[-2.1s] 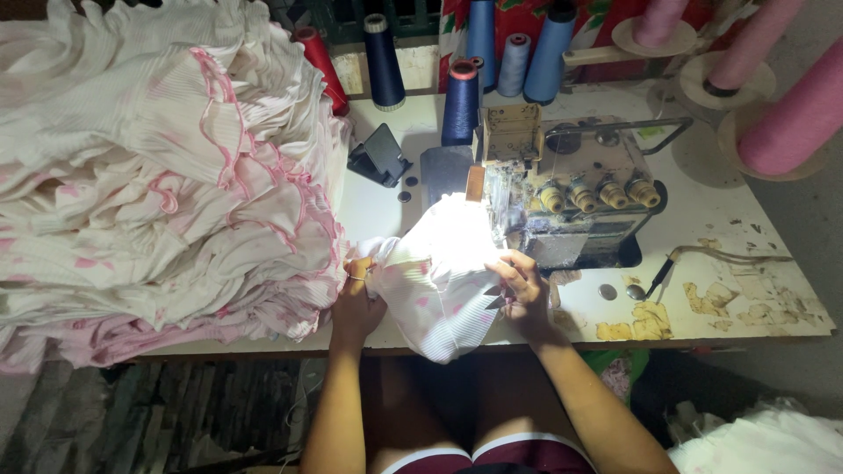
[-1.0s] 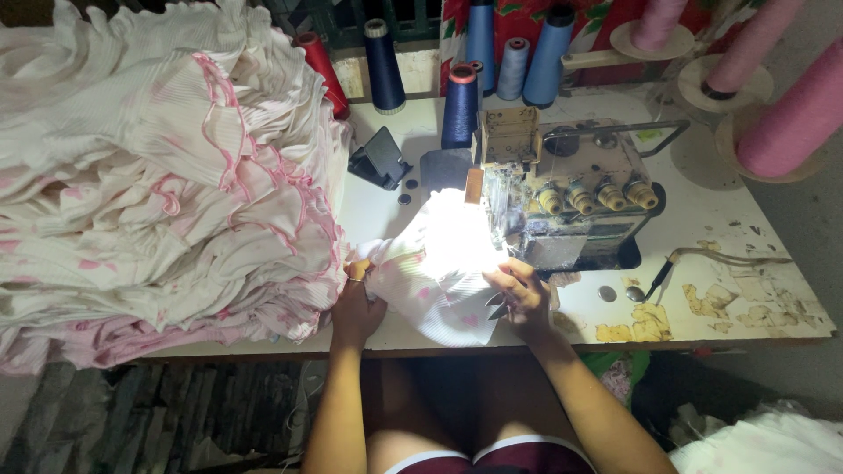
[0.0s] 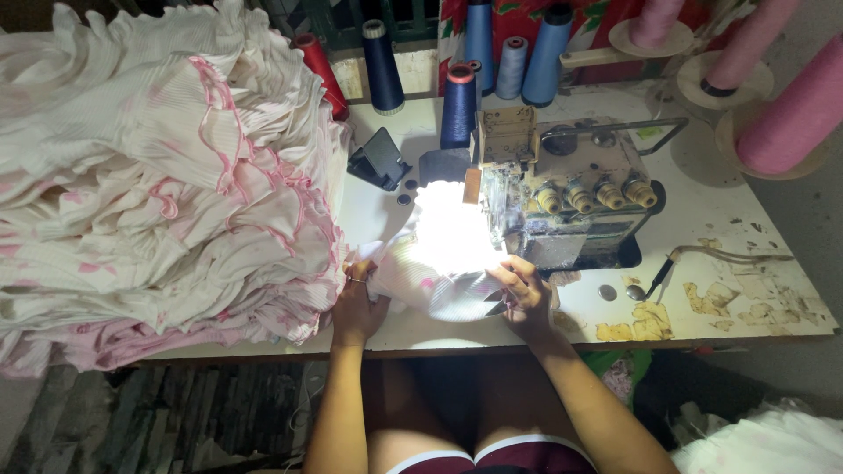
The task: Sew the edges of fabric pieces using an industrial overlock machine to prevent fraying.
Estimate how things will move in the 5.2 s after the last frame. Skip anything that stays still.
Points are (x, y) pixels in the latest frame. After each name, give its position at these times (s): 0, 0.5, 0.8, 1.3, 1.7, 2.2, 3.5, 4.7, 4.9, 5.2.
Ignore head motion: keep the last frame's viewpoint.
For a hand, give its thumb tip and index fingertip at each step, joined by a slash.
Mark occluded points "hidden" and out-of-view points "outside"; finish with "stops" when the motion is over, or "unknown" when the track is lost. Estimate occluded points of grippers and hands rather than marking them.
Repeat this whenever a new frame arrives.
white garment with pink print: (439, 254) (439, 246) (440, 234) (438, 233) (438, 265) (434, 252) (427, 233) (416, 238) (410, 240) (406, 239)
thread snips: (501, 303) (501, 302) (501, 300) (507, 299) (515, 298) (516, 303) (514, 301) (515, 297) stops
left hand: (384, 295)/(374, 270) (381, 285)/(368, 259) (380, 263)/(374, 232) (412, 276)/(405, 271) (489, 389)/(484, 381) (500, 349)/(494, 344) (478, 252)/(468, 252) (490, 264)/(474, 260) (487, 244)/(473, 238) (480, 232)/(454, 208)
right hand: (483, 286)/(487, 270) (480, 290)/(487, 271) (483, 286)/(488, 272) (487, 278)/(493, 269) (488, 291)/(494, 275) (484, 298)/(491, 275) (492, 281)/(496, 275) (494, 277)/(497, 268) (492, 278)/(495, 267) (497, 278)/(509, 286)

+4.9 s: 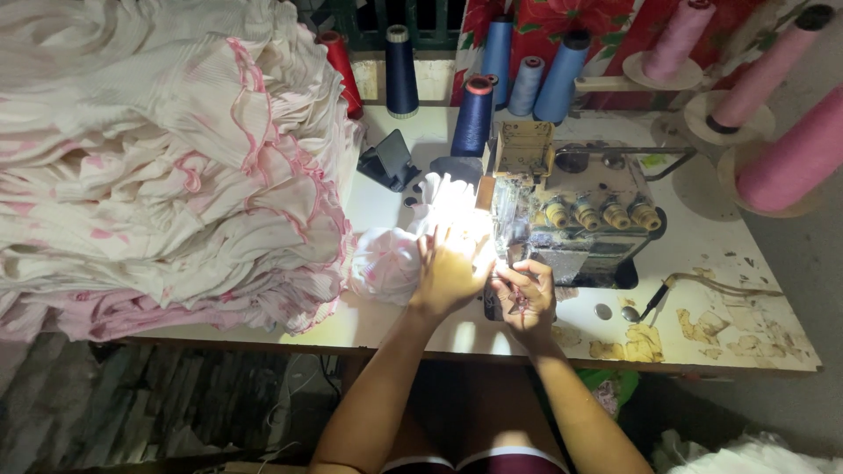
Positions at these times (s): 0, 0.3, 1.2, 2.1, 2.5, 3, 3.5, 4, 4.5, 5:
white garment with pink print: (421, 237) (417, 237) (407, 248) (422, 257) (387, 247) (396, 286) (413, 278) (433, 265) (436, 256) (442, 264)
thread snips: (518, 303) (522, 301) (500, 236) (517, 291) (503, 295) (489, 269) (496, 294) (515, 271) (519, 265) (527, 265)
left hand: (496, 247)/(483, 241) (489, 235)/(465, 211) (452, 236)/(447, 213) (381, 185)/(370, 183) (411, 182)/(402, 180) (375, 280)/(382, 253) (379, 260)/(385, 233) (464, 246)/(445, 210) (481, 229)/(475, 222) (484, 226)/(485, 220)
right hand: (496, 282)/(500, 272) (501, 283)/(511, 292) (499, 248)/(511, 259) (502, 278)/(505, 287) (486, 280)/(481, 276) (463, 269)/(454, 262) (472, 275)/(472, 278) (492, 270)/(494, 285) (499, 264)/(509, 261) (509, 269)/(514, 266)

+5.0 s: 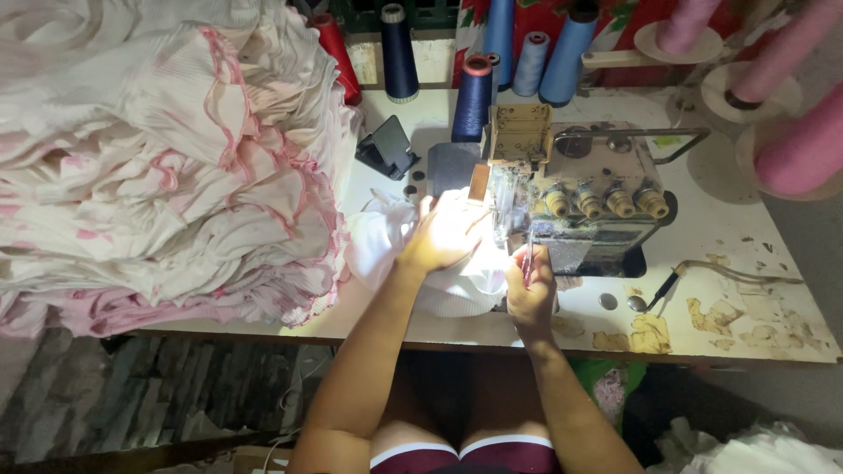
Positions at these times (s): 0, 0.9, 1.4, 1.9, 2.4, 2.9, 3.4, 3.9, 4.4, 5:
white garment with pink print: (441, 263) (438, 260) (426, 228) (423, 237) (427, 237) (413, 230) (441, 240) (418, 233) (413, 236) (413, 250)
thread snips: (528, 263) (516, 278) (519, 280) (516, 294) (518, 284) (512, 268) (505, 308) (505, 312) (505, 304) (496, 305)
left hand: (483, 224)/(486, 217) (470, 228)/(467, 206) (459, 266)/(464, 252) (471, 250)/(455, 211) (445, 246)/(452, 208) (481, 262)/(462, 262) (432, 258)/(437, 221) (451, 273)/(464, 257) (462, 264)/(462, 250) (481, 298)/(496, 285)
right hand: (510, 267)/(515, 264) (493, 275)/(502, 262) (494, 276)/(498, 278) (489, 283)/(495, 284) (493, 265)/(498, 267) (482, 256)/(494, 249) (491, 289)/(495, 287) (501, 294)/(497, 292) (494, 274)/(498, 273) (480, 292)/(484, 292)

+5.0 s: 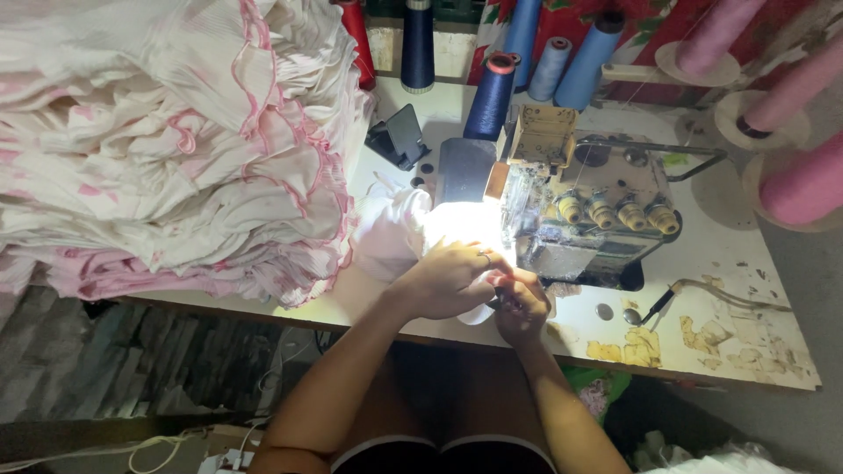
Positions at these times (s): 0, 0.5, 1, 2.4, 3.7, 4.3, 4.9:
white garment with pink print: (428, 234) (427, 232) (423, 239) (448, 245) (446, 245) (444, 238) (448, 245)
thread snips: (504, 298) (508, 302) (513, 294) (525, 300) stops
left hand: (497, 288)/(510, 277) (492, 250)/(476, 243) (490, 257)/(465, 258) (492, 308)/(494, 316) (505, 322)/(507, 323) (514, 290)/(514, 278) (489, 310)/(484, 312)
right hand: (490, 283)/(494, 284) (492, 282)/(492, 278) (499, 278)/(503, 269) (512, 280)/(513, 273) (520, 279)/(517, 271) (514, 282)/(515, 277) (520, 282)/(515, 270)

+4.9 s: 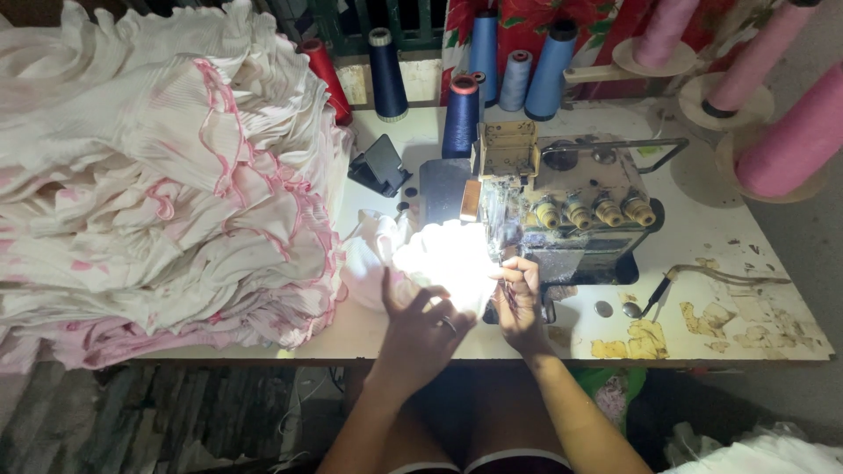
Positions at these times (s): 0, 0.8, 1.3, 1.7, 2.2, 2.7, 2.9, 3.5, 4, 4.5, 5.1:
white garment with pink print: (421, 261) (414, 261) (411, 261) (405, 262) (402, 258) (405, 249) (401, 267) (418, 312) (410, 318) stops
thread snips: (510, 300) (511, 300) (511, 297) (513, 290) (507, 259) (502, 233) (522, 262) (457, 324) (437, 297) (415, 277) (426, 284)
left hand: (467, 318)/(462, 321) (503, 303)/(497, 305) (493, 273)/(485, 265) (479, 237)/(472, 232) (460, 232)/(449, 225) (470, 243)/(461, 237) (490, 322)/(486, 313) (396, 237)/(381, 230) (385, 243)/(386, 252) (390, 265)/(393, 274) (368, 305)/(365, 313)
right hand: (498, 286)/(492, 276) (495, 293)/(499, 284) (495, 283)/(498, 276) (500, 280)/(513, 276) (502, 268)/(524, 264) (502, 253)/(522, 247) (510, 271)/(535, 284) (458, 330)/(460, 325) (434, 310)/(447, 303) (409, 291)/(429, 290) (422, 297)/(442, 300)

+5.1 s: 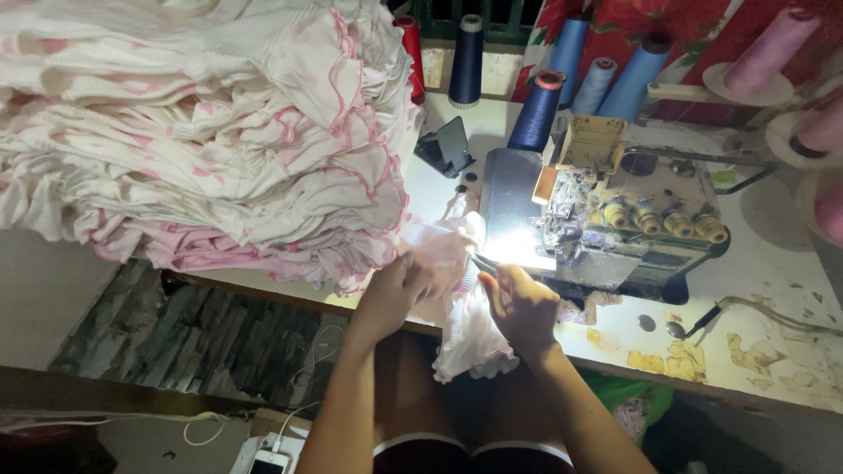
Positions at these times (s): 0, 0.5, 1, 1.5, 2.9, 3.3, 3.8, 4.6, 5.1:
white garment with pink print: (464, 300) (467, 309) (447, 189) (445, 255) (441, 282) (460, 277) (489, 265) (493, 268) (494, 272)
thread snips: (486, 266) (520, 296) (541, 255) (496, 256) (501, 268) (532, 280) (571, 269) (588, 268) (590, 268)
left hand: (428, 274)/(423, 282) (476, 256)/(457, 234) (422, 159)/(408, 142) (411, 257)/(393, 251) (396, 288)/(393, 275) (423, 246)/(435, 240) (524, 236)/(518, 209) (545, 234)/(542, 223) (533, 230)/(534, 210)
right hand: (481, 277)/(498, 285) (512, 291)/(514, 301) (521, 258)/(518, 250) (472, 257)/(477, 257) (474, 273)/(486, 268) (506, 273)/(510, 273) (546, 270)/(548, 282) (556, 268)/(570, 266) (561, 269)/(569, 268)

